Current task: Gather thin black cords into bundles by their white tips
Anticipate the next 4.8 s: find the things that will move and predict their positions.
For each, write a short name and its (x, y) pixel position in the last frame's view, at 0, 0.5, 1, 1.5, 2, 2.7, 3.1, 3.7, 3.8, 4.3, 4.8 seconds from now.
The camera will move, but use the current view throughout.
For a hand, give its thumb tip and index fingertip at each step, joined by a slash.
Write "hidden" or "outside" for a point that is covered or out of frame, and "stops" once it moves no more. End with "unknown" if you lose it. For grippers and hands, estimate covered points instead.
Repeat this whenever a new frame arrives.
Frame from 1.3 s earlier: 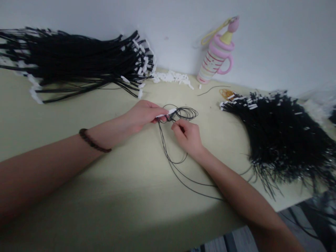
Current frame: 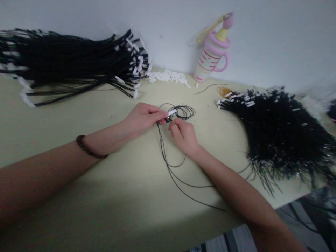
bundle of thin black cords with white tips: (174, 114) (174, 114) (174, 115) (174, 116) (162, 95) (175, 119) (175, 113) (171, 113) stops
left hand: (169, 113)/(168, 120) (169, 115)/(169, 120) (169, 115)/(169, 121) (170, 117)/(169, 124) (154, 86)/(153, 88) (167, 121)/(163, 127) (167, 112)/(167, 119) (167, 112)/(166, 116) (167, 112)/(166, 116) (165, 110)/(164, 114) (166, 109)/(164, 115)
right hand: (172, 124)/(169, 131) (172, 124)/(170, 131) (173, 124)/(169, 130) (171, 124)/(168, 130) (175, 121)/(172, 125) (201, 104)/(201, 103) (159, 134)/(160, 137) unknown

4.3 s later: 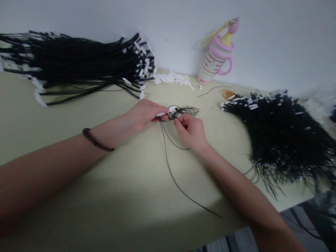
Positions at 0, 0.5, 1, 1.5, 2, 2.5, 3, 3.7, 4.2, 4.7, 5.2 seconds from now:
bundle of thin black cords with white tips: (176, 113) (176, 113) (176, 113) (176, 113) (174, 110) (176, 109) (177, 110) (177, 110) (186, 137) (175, 111) (175, 112)
right hand: (176, 121)/(178, 127) (174, 121)/(175, 127) (175, 122)/(175, 127) (175, 121)/(175, 124) (181, 116)/(179, 117) (175, 115)/(174, 120) (176, 116)/(174, 123) (174, 119)/(172, 122) (191, 118)/(185, 113) (166, 158)/(158, 154) (208, 187)/(196, 185)

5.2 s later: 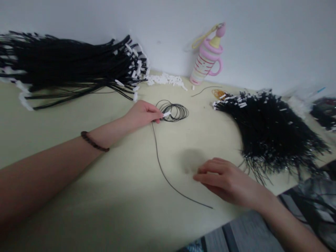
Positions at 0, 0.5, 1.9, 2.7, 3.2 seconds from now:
bundle of thin black cords with white tips: (170, 113) (179, 126) (174, 119) (174, 119) (180, 121)
left hand: (164, 116)/(162, 121) (171, 128)/(167, 132) (169, 117)/(167, 122) (170, 117)/(168, 123) (175, 123)/(175, 126)
right hand: (203, 182)/(192, 181) (199, 246)/(188, 239) (175, 131)/(177, 136) (176, 131)/(174, 135) (177, 131)/(172, 134)

